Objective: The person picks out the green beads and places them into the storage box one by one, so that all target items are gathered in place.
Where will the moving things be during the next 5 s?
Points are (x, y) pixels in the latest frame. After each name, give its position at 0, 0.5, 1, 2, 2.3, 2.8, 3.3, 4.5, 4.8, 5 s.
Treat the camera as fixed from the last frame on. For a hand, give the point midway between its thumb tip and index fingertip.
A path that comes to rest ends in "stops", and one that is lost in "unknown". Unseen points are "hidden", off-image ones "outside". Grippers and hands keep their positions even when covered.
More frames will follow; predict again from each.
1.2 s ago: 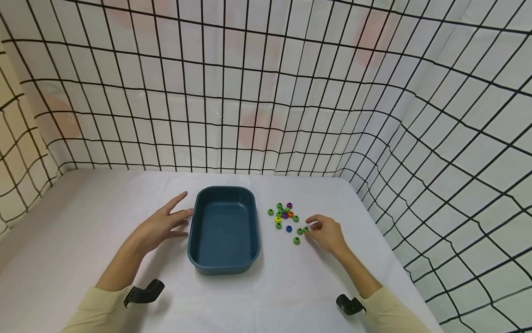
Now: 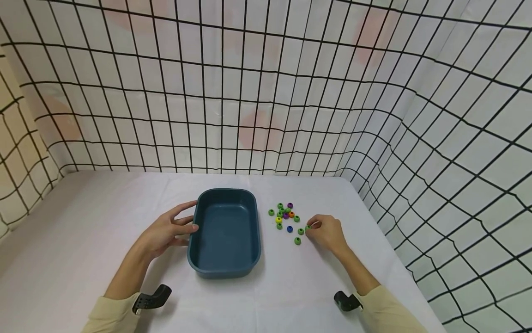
green bead: (308, 228) (285, 208) (256, 208) (252, 215) (253, 216) (242, 210) stops
right hand: (311, 228) (289, 209) (260, 210) (256, 216) (256, 217) (258, 213) (285, 202) (303, 227) stops

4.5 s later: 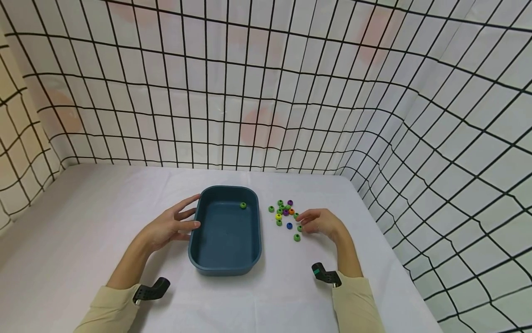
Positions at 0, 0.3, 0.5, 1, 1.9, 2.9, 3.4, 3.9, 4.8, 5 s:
green bead: (300, 228) (300, 228) (300, 228) (300, 228) (301, 228) (282, 209) (271, 204) (255, 208) stops
right hand: (303, 224) (303, 226) (302, 227) (301, 228) (302, 228) (284, 207) (273, 203) (258, 209) (255, 213) (255, 213)

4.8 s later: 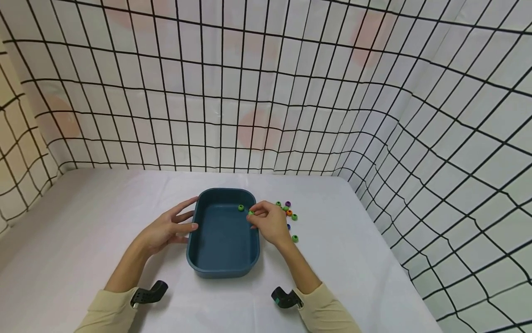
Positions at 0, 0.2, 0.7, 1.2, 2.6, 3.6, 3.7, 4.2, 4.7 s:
green bead: (250, 213) (251, 213) (250, 213) (221, 224) stops
green bead: (295, 239) (295, 239) (295, 239) (295, 239) (295, 239) (293, 236) (293, 236) (287, 224) (264, 214)
right hand: (252, 214) (253, 214) (252, 213) (252, 213) (298, 229) (295, 239) (295, 238) (290, 226) (267, 217)

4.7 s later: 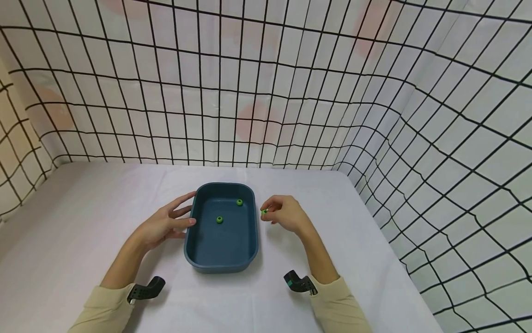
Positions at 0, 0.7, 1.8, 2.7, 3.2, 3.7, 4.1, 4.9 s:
green bead: (263, 213) (250, 209) (201, 231) stops
blue bead: hidden hidden hidden hidden (285, 219) (271, 206) (256, 208) (244, 229)
right hand: (266, 213) (252, 211) (255, 208) (289, 218) (287, 221) (272, 207) (259, 209) (251, 214)

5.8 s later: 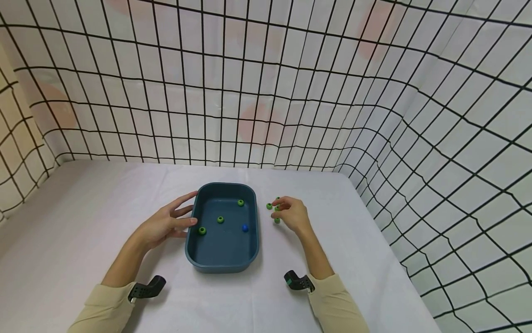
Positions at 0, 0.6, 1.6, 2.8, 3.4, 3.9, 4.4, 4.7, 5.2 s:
green bead: (277, 220) (277, 219) (271, 210) (244, 219) (244, 220) (246, 221) (248, 221) (237, 261) (237, 261)
right hand: (276, 209) (278, 220) (273, 211) (246, 218) (245, 220) (246, 221) (247, 220) (247, 220) (261, 208)

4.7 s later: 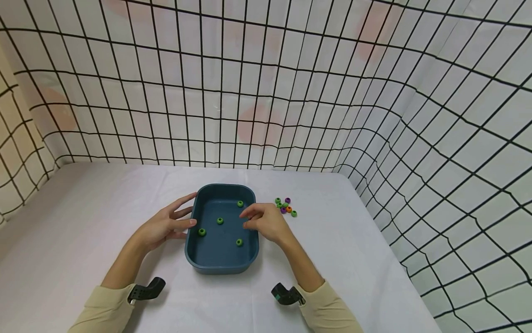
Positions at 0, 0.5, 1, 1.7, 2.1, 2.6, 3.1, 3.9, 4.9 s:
yellow bead: hidden hidden hidden hidden hidden (275, 213) (275, 215) (275, 213) (256, 207)
right hand: (247, 221) (260, 209) (268, 207) (274, 211) (275, 212) (277, 214) (277, 215) (277, 213) (258, 208)

